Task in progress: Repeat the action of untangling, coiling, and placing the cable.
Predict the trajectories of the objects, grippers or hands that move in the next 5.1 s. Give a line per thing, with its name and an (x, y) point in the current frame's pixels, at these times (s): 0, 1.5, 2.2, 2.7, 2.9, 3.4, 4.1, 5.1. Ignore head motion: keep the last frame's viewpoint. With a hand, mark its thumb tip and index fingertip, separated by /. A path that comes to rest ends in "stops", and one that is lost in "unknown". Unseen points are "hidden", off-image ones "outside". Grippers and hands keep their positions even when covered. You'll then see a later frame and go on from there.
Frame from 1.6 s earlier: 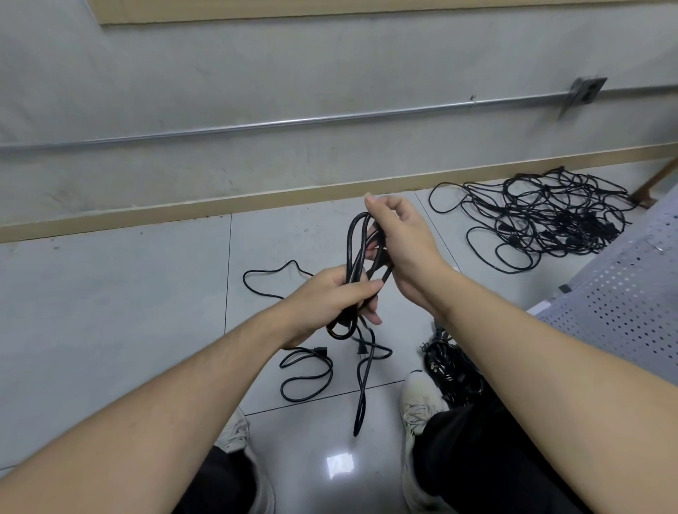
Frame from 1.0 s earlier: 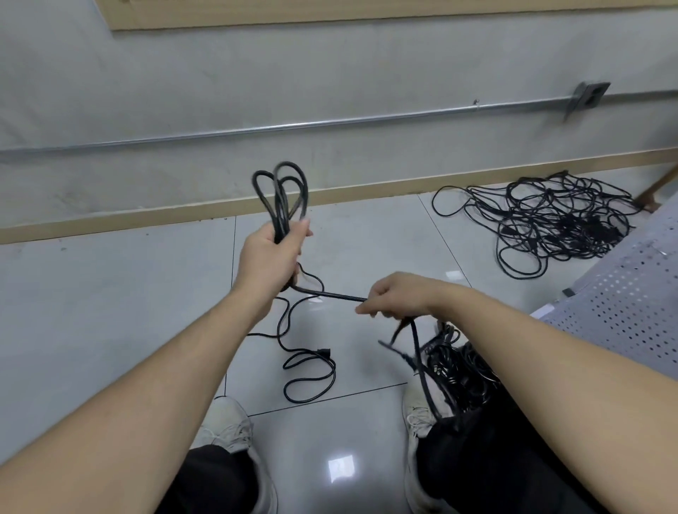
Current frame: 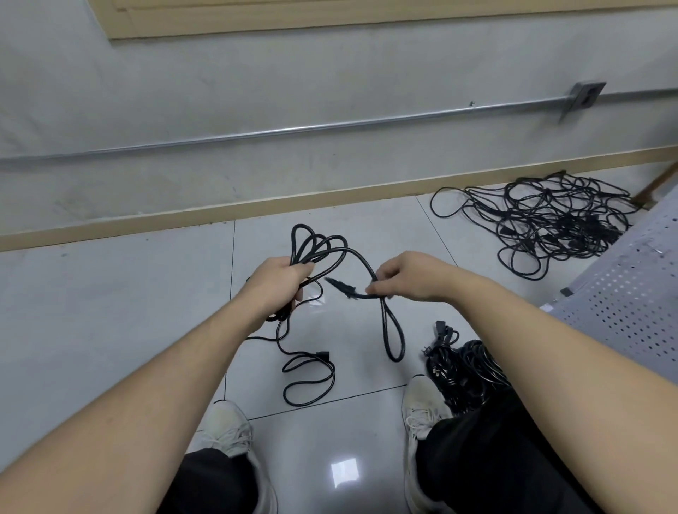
black power cable: (307, 267) (291, 258) (281, 257) (279, 249) (271, 250) (310, 261) (344, 272) (305, 246)
left hand: (309, 263)/(300, 282) (303, 242)/(297, 252) (289, 238)/(290, 240) (289, 233)/(286, 235) (270, 229)/(276, 235) (321, 246)/(323, 258) (366, 290)/(353, 280) (318, 234)/(306, 235)
right hand: (366, 290)/(386, 296) (335, 249)/(335, 262) (347, 276)/(369, 266) (382, 213)/(370, 241) (363, 238)/(366, 258) (351, 283)/(342, 269) (355, 226)/(356, 230) (321, 250)/(295, 274)

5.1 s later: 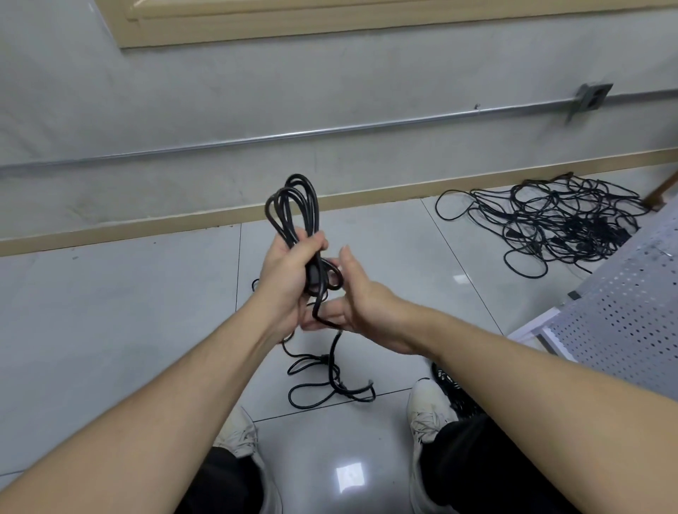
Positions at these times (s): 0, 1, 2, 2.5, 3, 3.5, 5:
black power cable: (310, 249) (320, 275) (341, 322) (308, 278) (330, 308) (329, 319) (307, 296)
left hand: (323, 237)/(311, 238) (345, 289)/(336, 285) (322, 328)/(324, 304) (335, 296)/(322, 292) (353, 344)/(335, 335) (344, 329)/(299, 337) (324, 307)/(290, 313)
right hand: (326, 253)/(300, 277) (366, 308)/(376, 315) (346, 296)/(355, 293) (333, 296)/(354, 315) (356, 294)/(405, 302) (324, 269)/(362, 288) (318, 290)/(328, 296)

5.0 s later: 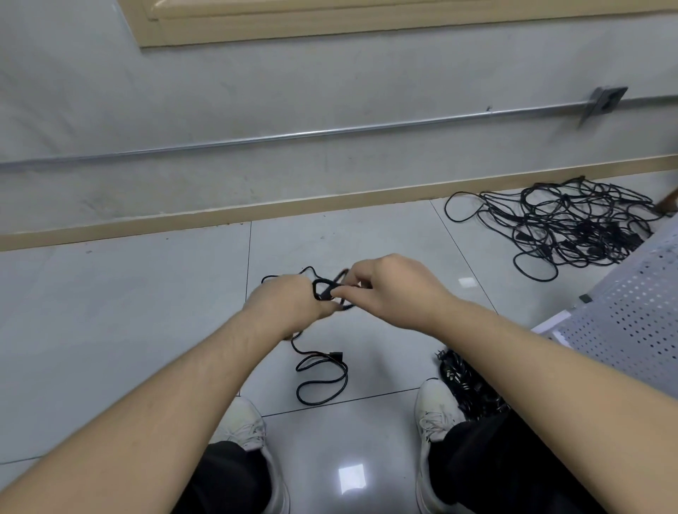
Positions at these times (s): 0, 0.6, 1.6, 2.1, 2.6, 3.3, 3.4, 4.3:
black power cable: (323, 291) (336, 282) (344, 272) (342, 271) (359, 281) (338, 276) (353, 302) (321, 277)
left hand: (338, 302)/(305, 307) (339, 298)/(350, 296) (351, 258)/(355, 274) (370, 260)/(365, 248) (364, 254)/(369, 255) (354, 249)/(364, 249) (372, 282)/(381, 279) (342, 282)/(343, 262)
right hand: (335, 285)/(344, 291) (352, 297)/(394, 321) (377, 247)/(365, 234) (366, 243)/(373, 235) (382, 238)/(403, 208) (379, 271)/(428, 279) (384, 280)/(425, 282) (361, 291)/(348, 301)

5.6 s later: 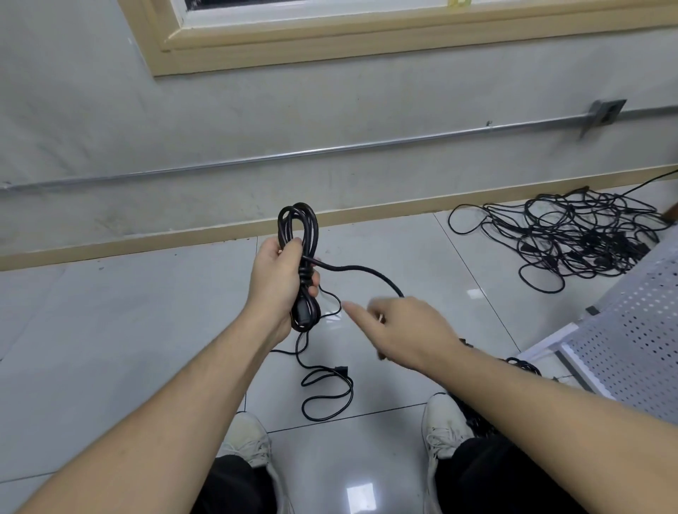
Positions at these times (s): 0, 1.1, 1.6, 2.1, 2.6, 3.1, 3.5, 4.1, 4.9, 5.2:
black power cable: (303, 267) (371, 304) (355, 315) (354, 313) (363, 313) (366, 315) (378, 300) (378, 297) (408, 294) (417, 294)
left hand: (297, 245)/(297, 252) (383, 267)/(377, 285) (365, 273)/(363, 297) (365, 271)/(365, 298) (374, 268)/(376, 288) (375, 269)/(384, 254) (360, 265)/(370, 239) (387, 268)/(380, 247) (407, 282)/(404, 262) (403, 292)/(396, 288)
right hand: (347, 298)/(372, 320) (377, 290)/(381, 312) (367, 294)/(360, 303) (373, 309)/(369, 313) (372, 269)/(361, 303) (386, 264)/(378, 308) (388, 244)/(390, 285) (386, 248)/(387, 263) (428, 247)/(425, 261) (435, 259)/(442, 263)

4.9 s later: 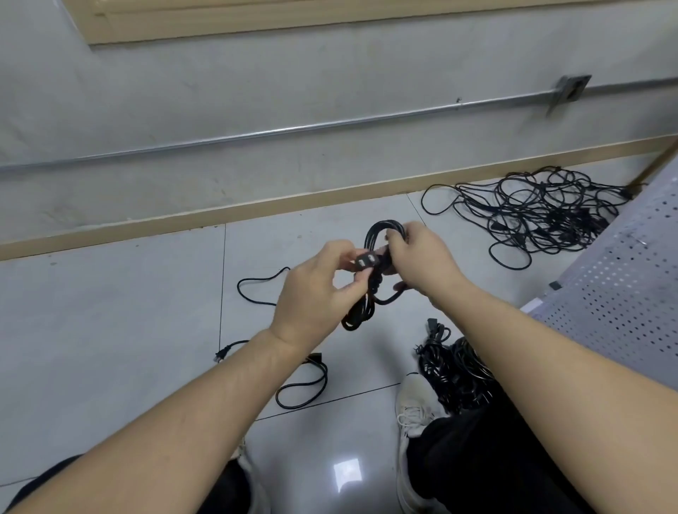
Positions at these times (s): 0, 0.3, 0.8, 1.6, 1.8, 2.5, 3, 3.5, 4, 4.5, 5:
black power cable: (373, 278) (384, 277) (416, 322) (382, 365) (375, 350) stops
black power cable: (270, 331) (270, 331) (270, 331) (278, 335) (278, 335) (287, 306) (295, 305) (327, 269) (279, 280) (272, 299) (294, 279)
left hand: (366, 267)/(360, 246) (365, 277)/(359, 273) (382, 337)/(378, 333) (290, 363)/(281, 353) (288, 366)/(287, 350) (271, 289)/(261, 302) (294, 259)/(274, 250) (279, 282)/(307, 330) (302, 249)/(309, 263) (296, 270)/(306, 278) (291, 238)/(304, 260)
right hand: (389, 229)/(386, 244) (399, 241)/(406, 245) (430, 292)/(431, 295) (343, 338)/(336, 332) (320, 347)/(311, 344) (312, 307)/(304, 286) (277, 266)/(272, 289) (327, 210)/(322, 239) (286, 267)/(288, 268) (293, 237)/(293, 226) (277, 214)/(289, 221)

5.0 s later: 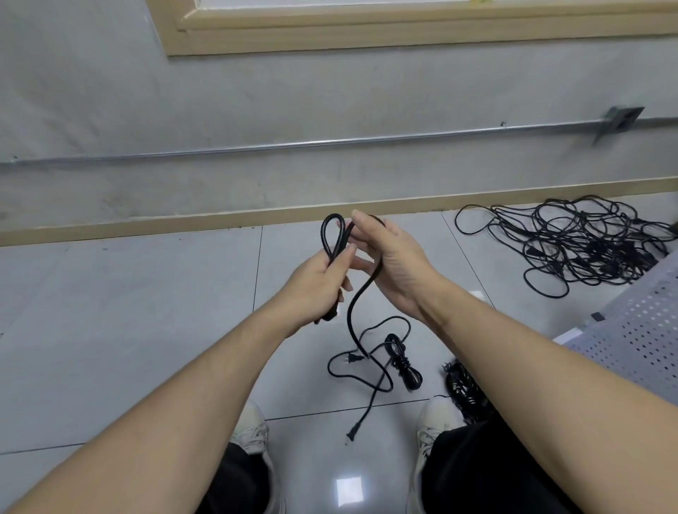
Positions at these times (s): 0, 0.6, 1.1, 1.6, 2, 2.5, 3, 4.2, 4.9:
black power cable: (344, 281) (346, 275) (251, 250) (337, 285) (350, 292) (379, 291) (291, 242) (327, 256) (364, 283)
left hand: (353, 242)/(362, 263) (360, 263)/(362, 270) (269, 207)/(268, 222) (362, 232)/(356, 282) (371, 295)/(366, 291) (405, 317)/(395, 313) (312, 235)/(315, 226) (335, 256)/(325, 283) (410, 304)/(375, 312)
right hand: (346, 217)/(352, 225) (365, 203)/(360, 212) (366, 342)/(397, 337) (369, 234)/(382, 250) (361, 232)/(387, 245) (374, 221)/(395, 230) (345, 351)/(361, 363) (386, 269)/(414, 272) (379, 220)/(400, 235)

